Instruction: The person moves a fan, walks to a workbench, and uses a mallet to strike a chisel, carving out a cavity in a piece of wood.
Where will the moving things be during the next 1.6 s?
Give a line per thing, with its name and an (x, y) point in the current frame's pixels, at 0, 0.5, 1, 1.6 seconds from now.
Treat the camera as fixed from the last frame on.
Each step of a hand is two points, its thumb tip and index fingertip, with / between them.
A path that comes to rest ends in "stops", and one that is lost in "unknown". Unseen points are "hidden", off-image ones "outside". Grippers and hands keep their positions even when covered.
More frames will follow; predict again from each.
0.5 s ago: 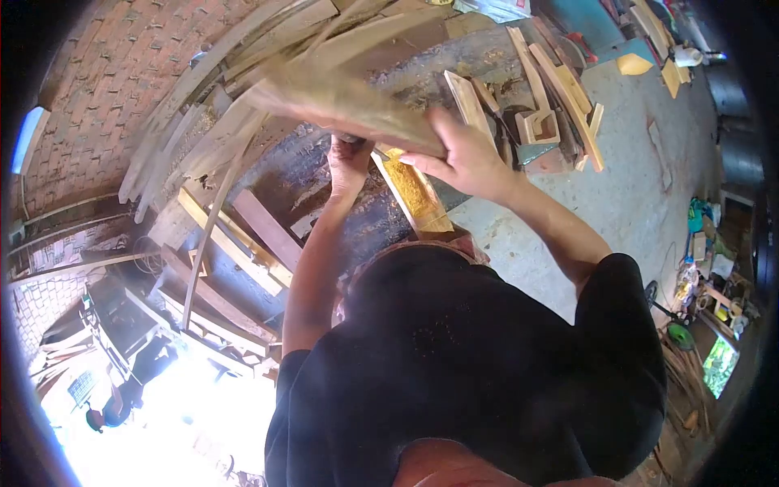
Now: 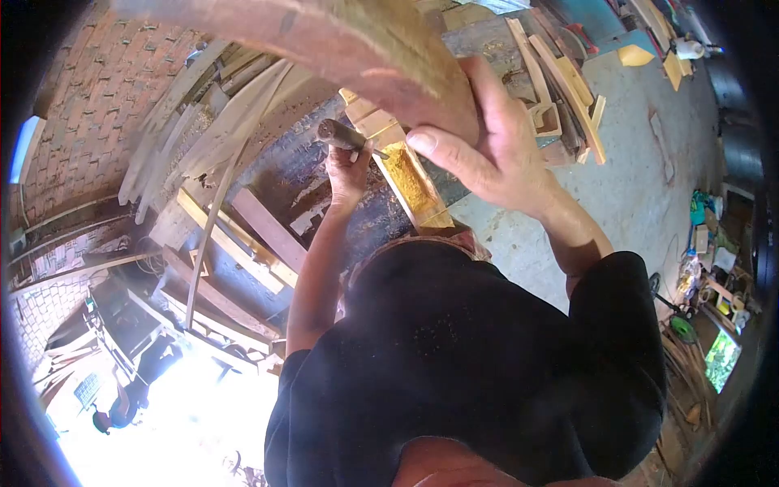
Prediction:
wooden block mallet: (323, 46) (342, 82) (376, 98) (379, 101)
wood-handled chisel: (349, 140) (351, 137) (353, 133) (337, 129)
left hand: (369, 142)/(354, 134) (372, 139)/(357, 127) (367, 135)/(352, 119) (359, 129)/(344, 118)
right hand: (412, 143)/(431, 90) (420, 157)/(440, 114) (423, 148)/(441, 120) (423, 154)/(441, 119)

